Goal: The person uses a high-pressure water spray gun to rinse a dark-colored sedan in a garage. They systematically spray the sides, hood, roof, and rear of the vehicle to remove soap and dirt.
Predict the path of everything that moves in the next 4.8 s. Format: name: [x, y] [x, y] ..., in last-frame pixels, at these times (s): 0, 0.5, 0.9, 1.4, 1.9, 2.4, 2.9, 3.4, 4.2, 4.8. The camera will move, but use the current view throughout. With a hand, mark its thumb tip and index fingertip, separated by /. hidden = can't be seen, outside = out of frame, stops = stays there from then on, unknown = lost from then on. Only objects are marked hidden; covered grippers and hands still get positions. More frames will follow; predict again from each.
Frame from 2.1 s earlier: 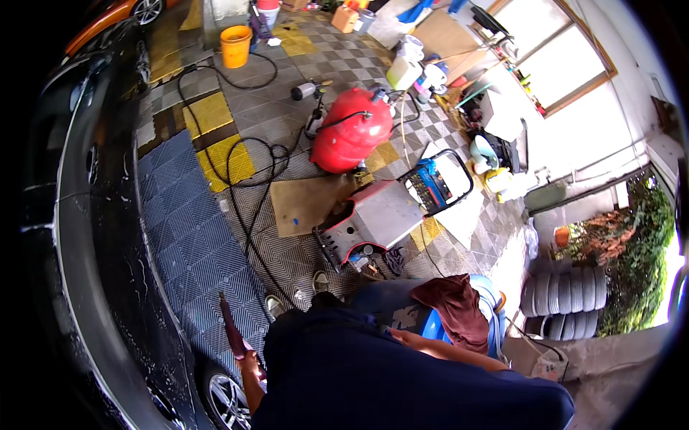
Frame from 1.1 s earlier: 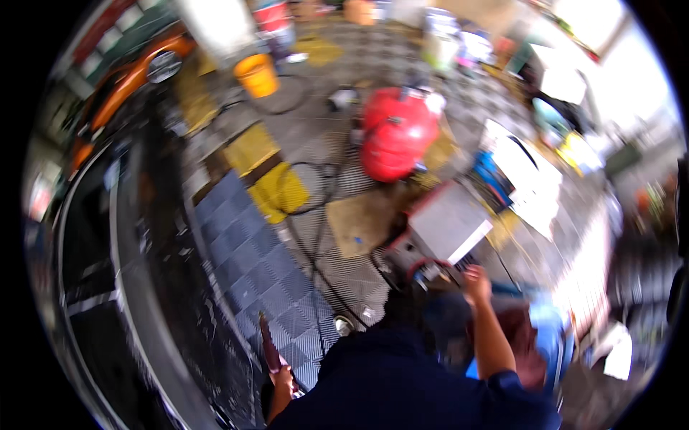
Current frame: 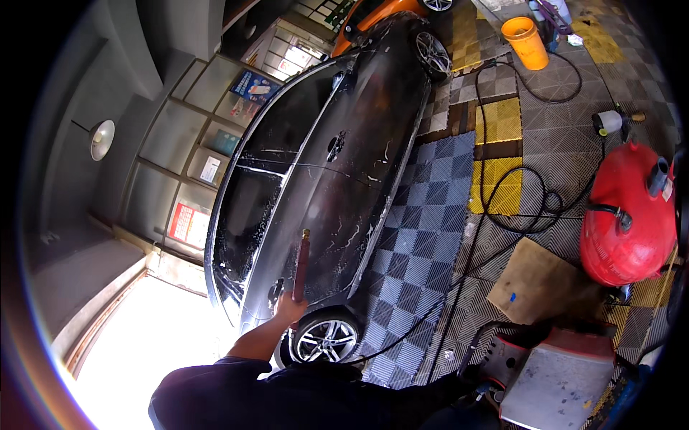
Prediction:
maroon high-pressure spray gun: [300, 275] [331, 300] [340, 305] [337, 300] [306, 249] [322, 166] [345, 71] [362, 43] [416, 16] outside
black pressure washer hose: [540, 213] [540, 213] [540, 213] [540, 213] [344, 341] [362, 323] [410, 208] [426, 102] [460, 123] [498, 38]
left hand: [304, 303]/[299, 302] [331, 322]/[324, 321] [340, 330]/[334, 329] [336, 328]/[338, 330] [337, 349]/[341, 342] [346, 317]/[344, 318] [375, 215]/[371, 224] [401, 131]/[402, 139] [439, 133]/[439, 141] [447, 75]/[447, 82]

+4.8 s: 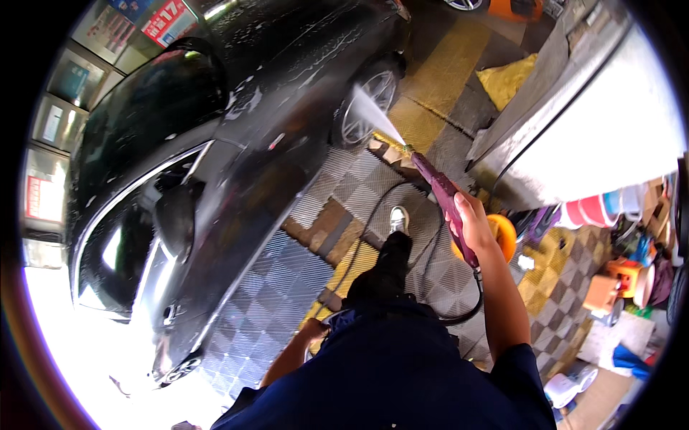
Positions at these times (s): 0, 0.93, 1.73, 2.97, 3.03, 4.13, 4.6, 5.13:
maroon high-pressure spray gun: [445, 196] [446, 105] [487, 116] [500, 102] [505, 105] [422, 17] [414, 32] outside
black pressure washer hose: [436, 319] [407, 250] [398, 251] [405, 245] [404, 241] [414, 222] [411, 174] [419, 135]
left hand: [330, 327]/[325, 324] [374, 261]/[370, 264] [384, 259]/[376, 260] [391, 260]/[380, 265] [389, 260]/[379, 263] [407, 245]/[401, 254] [400, 190]/[392, 199] [413, 144]/[406, 157]
right hand: [457, 193]/[445, 184] [457, 96]/[454, 115] [505, 98]/[491, 118] [508, 91]/[501, 111] [507, 94]/[504, 114] [445, 14]/[422, 21] [435, 26]/[418, 30] outside

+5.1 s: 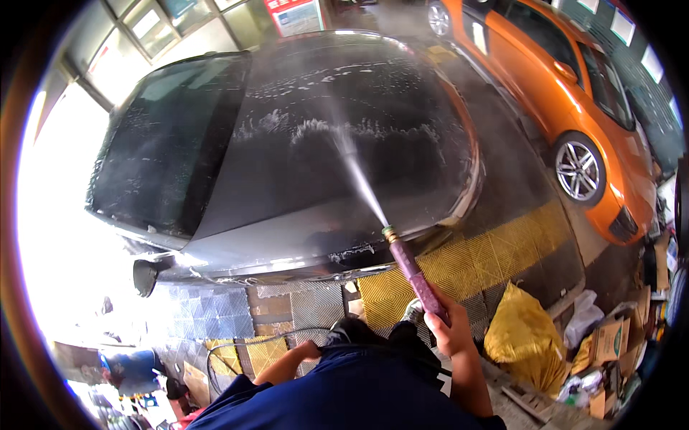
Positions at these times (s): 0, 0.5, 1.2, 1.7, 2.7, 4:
maroon high-pressure spray gun: [423, 290] [419, 220] [461, 206] [525, 238] [559, 133] [531, 74]
black pressure washer hose: [342, 346] [376, 328] [406, 306] [445, 309] [506, 249] [602, 194]
left hand: [324, 353]/[315, 351] [349, 342]/[342, 342] [376, 320]/[367, 319] [424, 320]/[412, 321] [486, 267]/[475, 272] [608, 210]/[607, 213]
right hand: [428, 313]/[429, 283] [444, 242]/[428, 212] [479, 226]/[469, 200] [534, 250]/[524, 232] [571, 136]/[555, 128] [525, 57]/[515, 59]

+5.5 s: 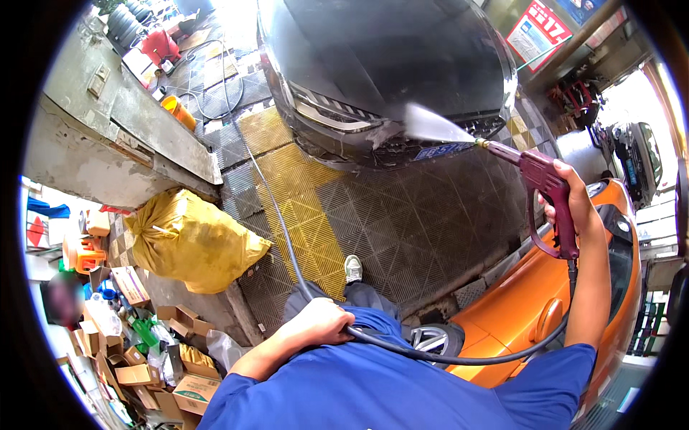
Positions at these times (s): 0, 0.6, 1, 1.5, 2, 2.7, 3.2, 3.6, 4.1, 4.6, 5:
maroon high-pressure spray gun: [540, 176] [320, 110] [265, 131] [342, 269] [463, 296] [490, 277] [530, 238] [539, 247] [562, 206] [557, 175] [539, 173]
black pressure washer hose: [377, 343] [267, 332] [233, 322] [242, 315] [329, 320] [362, 301] [396, 292] [421, 309] [383, 254] [435, 245] [442, 246]
left hand: [352, 337]/[341, 327] [249, 322]/[243, 315] [216, 310]/[214, 304] [230, 304]/[228, 295] [312, 300]/[316, 298] [354, 273]/[351, 262] [389, 255]/[380, 252] [408, 256]/[391, 254] [374, 238]/[368, 239] [429, 233]/[421, 238] [441, 236]/[432, 244]
right hand: [559, 162]/[540, 173] [318, 76]/[330, 112] [256, 110]/[277, 138] [345, 270]/[353, 269] [472, 311]/[464, 294] [496, 295]/[490, 277] [538, 245]/[528, 238] [543, 254]/[535, 245] [569, 207]/[557, 203] [566, 170]/[553, 171] [549, 171]/[537, 172]

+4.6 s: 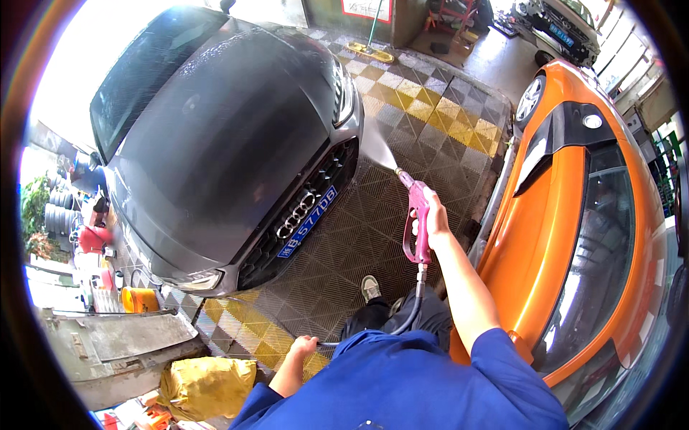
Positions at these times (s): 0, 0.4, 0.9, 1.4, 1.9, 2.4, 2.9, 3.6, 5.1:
maroon high-pressure spray gun: [419, 204] [408, 197] [416, 175] [413, 140] [410, 150] [426, 157] [415, 146] [391, 168] [99, 260]
black pressure washer hose: [332, 344] [337, 343] [295, 314] [302, 300] [304, 296] [313, 304] [368, 305] [317, 327] [158, 321]
left hand: [315, 340]/[315, 344] [328, 337]/[327, 345] [334, 346]/[330, 343] [341, 328]/[337, 331] [339, 323]/[336, 328] [351, 322]/[350, 329] [355, 319]/[356, 322] [283, 331]/[287, 341] [150, 313]/[156, 318]
right hand: [430, 189]/[414, 197] [423, 182]/[405, 197] [428, 166]/[410, 174] [425, 135]/[406, 141] [421, 141]/[407, 147] [440, 148]/[424, 165] [436, 136]/[411, 153] [414, 134]/[394, 165] [88, 261]/[104, 266]

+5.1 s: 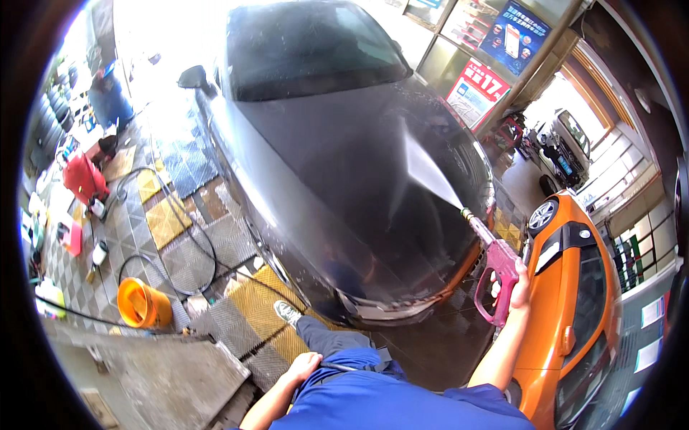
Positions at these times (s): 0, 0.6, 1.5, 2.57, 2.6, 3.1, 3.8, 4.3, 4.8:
maroon high-pressure spray gun: [502, 261] [478, 192] [400, 213] [321, 136] [310, 134] [168, 149] [109, 175] [90, 221] [86, 206]
black pressure washer hose: [339, 367] [280, 319] [242, 290] [206, 223] [203, 219] [171, 182] [136, 221] [109, 223] [110, 218]
left hand: [320, 357]/[319, 363] [262, 300]/[263, 309] [234, 269]/[226, 281] [206, 206]/[205, 217] [204, 203]/[203, 214] [179, 167]/[175, 178] [144, 206]/[145, 212] [120, 209]/[121, 213] [117, 203]/[117, 209]
right hand: [525, 256]/[501, 269] [495, 192]/[475, 203] [419, 215]/[397, 230] [319, 132]/[312, 148] [304, 131]/[299, 147] [153, 134]/[161, 155] [92, 166]/[115, 188] [79, 222]/[92, 230] [79, 207]/[88, 214]

